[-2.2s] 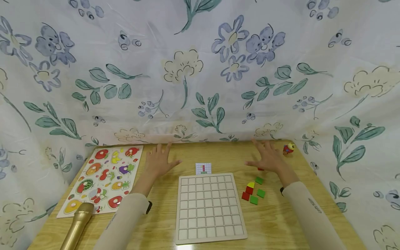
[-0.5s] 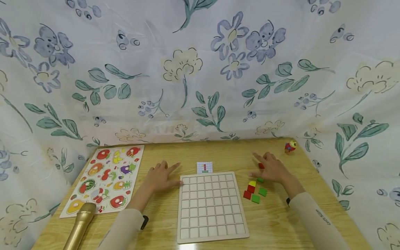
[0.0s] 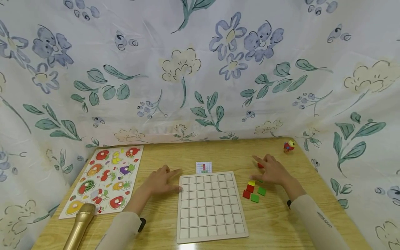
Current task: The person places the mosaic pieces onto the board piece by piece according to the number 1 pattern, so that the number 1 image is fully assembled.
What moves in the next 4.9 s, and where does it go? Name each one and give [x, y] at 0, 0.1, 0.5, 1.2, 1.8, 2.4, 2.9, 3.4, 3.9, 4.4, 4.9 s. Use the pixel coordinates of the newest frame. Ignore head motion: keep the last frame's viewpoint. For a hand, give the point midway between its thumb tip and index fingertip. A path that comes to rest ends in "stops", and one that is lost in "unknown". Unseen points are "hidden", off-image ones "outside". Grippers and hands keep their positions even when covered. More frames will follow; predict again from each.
yellow mosaic piece: [252, 183] [252, 183] [252, 183] [252, 183] [252, 183] [252, 183] [252, 182] [251, 181] [242, 180] [233, 181] [228, 182]
right hand: [248, 167] [248, 167] [248, 170] [249, 180] [249, 183] [250, 184] [251, 184] [250, 182] [240, 181] [231, 182] [225, 184]

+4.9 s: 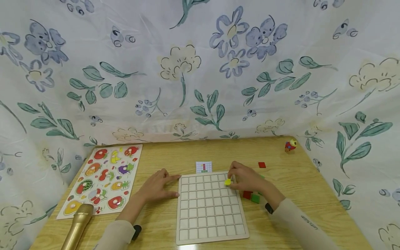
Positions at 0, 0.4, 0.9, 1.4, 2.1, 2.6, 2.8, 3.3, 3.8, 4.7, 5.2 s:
yellow mosaic piece: [228, 182] [222, 181] [216, 183] [211, 185] [201, 184] stops
right hand: [225, 184] [219, 183] [214, 184] [208, 186] [200, 184] [198, 186] [197, 187] [197, 187] [197, 188] [230, 175] [250, 169]

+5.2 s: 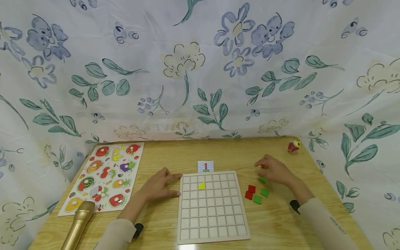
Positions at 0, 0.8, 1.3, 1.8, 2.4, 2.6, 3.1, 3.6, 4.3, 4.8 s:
red square mosaic tile: [264, 166] [264, 166] [265, 167] [262, 166] [238, 172] [233, 175] [221, 180] [212, 183] stops
right hand: [252, 169] [260, 167] [261, 169] [257, 169] [234, 176] [228, 177] [216, 182] [207, 185] [205, 187] [204, 187]

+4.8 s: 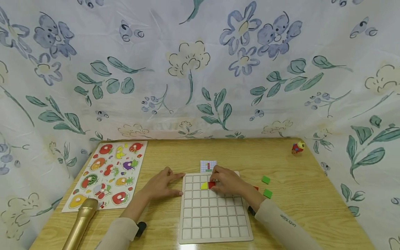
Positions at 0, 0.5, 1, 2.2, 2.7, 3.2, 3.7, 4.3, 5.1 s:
red square mosaic tile: [254, 190] [254, 190] [254, 190] [254, 190] [254, 190] [255, 188] [252, 186] [238, 184] [213, 191]
right hand: [206, 187] [208, 182] [230, 171] [252, 184] [251, 189] [251, 190] [249, 188] [234, 187] [210, 193]

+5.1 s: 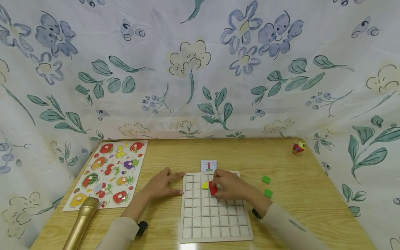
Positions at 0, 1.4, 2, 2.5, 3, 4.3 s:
right hand: [210, 192] [209, 193] [231, 188] [244, 193] [247, 196] [247, 197]

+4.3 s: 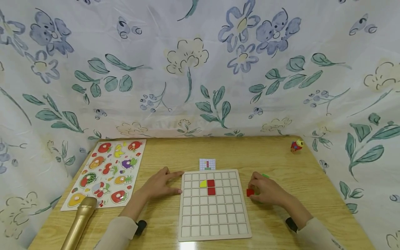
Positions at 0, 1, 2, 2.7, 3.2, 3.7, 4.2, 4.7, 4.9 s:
red square mosaic tile: [250, 192] [235, 191] [221, 198] [212, 199] stops
right hand: [245, 195] [229, 193] [216, 199] [208, 201] [208, 201] [214, 196] [245, 183] [259, 180] [261, 179]

